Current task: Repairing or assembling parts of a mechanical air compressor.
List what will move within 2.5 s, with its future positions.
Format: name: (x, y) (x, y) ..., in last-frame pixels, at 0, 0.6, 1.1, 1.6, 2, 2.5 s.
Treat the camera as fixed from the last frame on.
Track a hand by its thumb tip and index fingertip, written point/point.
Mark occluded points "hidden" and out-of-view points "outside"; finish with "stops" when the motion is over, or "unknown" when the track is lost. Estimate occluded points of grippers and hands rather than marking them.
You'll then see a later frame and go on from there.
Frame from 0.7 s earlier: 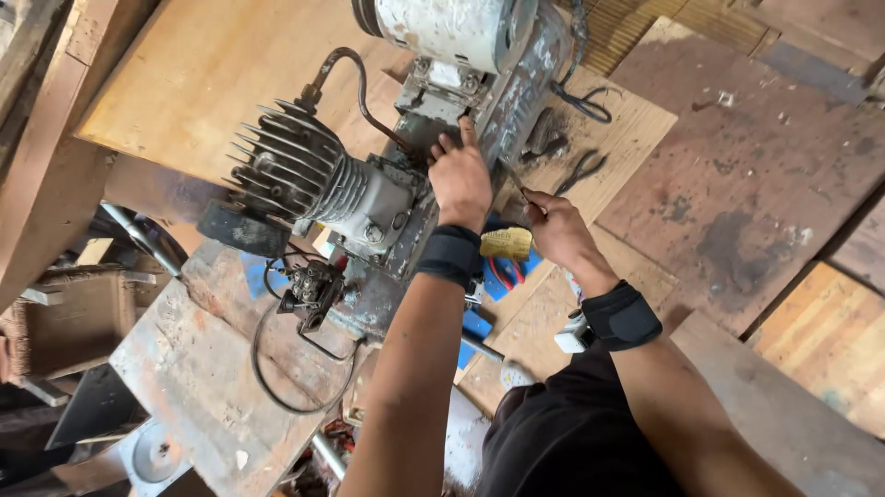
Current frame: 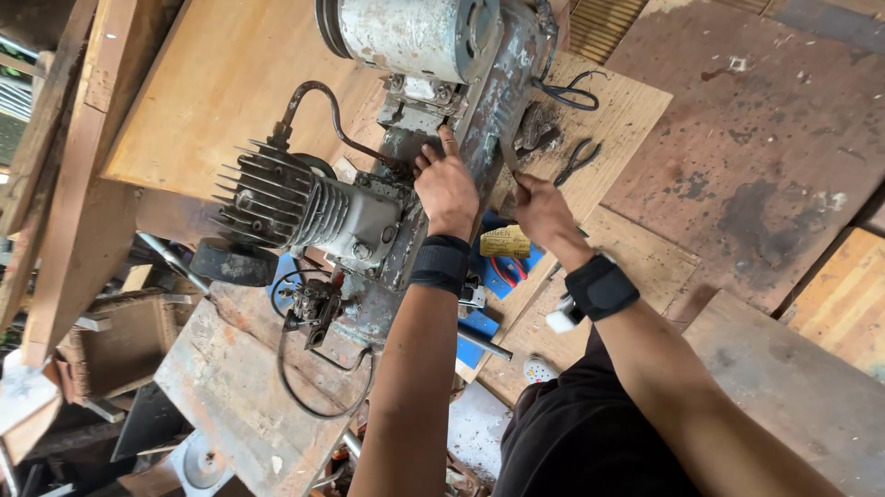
green-handled metal scraper: (514, 168) (546, 220) (551, 217) (540, 212) (532, 235) (532, 235)
left hand: (451, 172)/(437, 126) (448, 180)/(436, 123) (436, 167)/(427, 110) (451, 187)/(426, 143) (452, 196)/(420, 165) (469, 192)/(423, 163)
right hand: (522, 202)/(514, 186) (532, 236)/(531, 222) (564, 249)/(568, 226) (559, 232)/(552, 210) (572, 206)/(556, 190) (543, 195)/(531, 176)

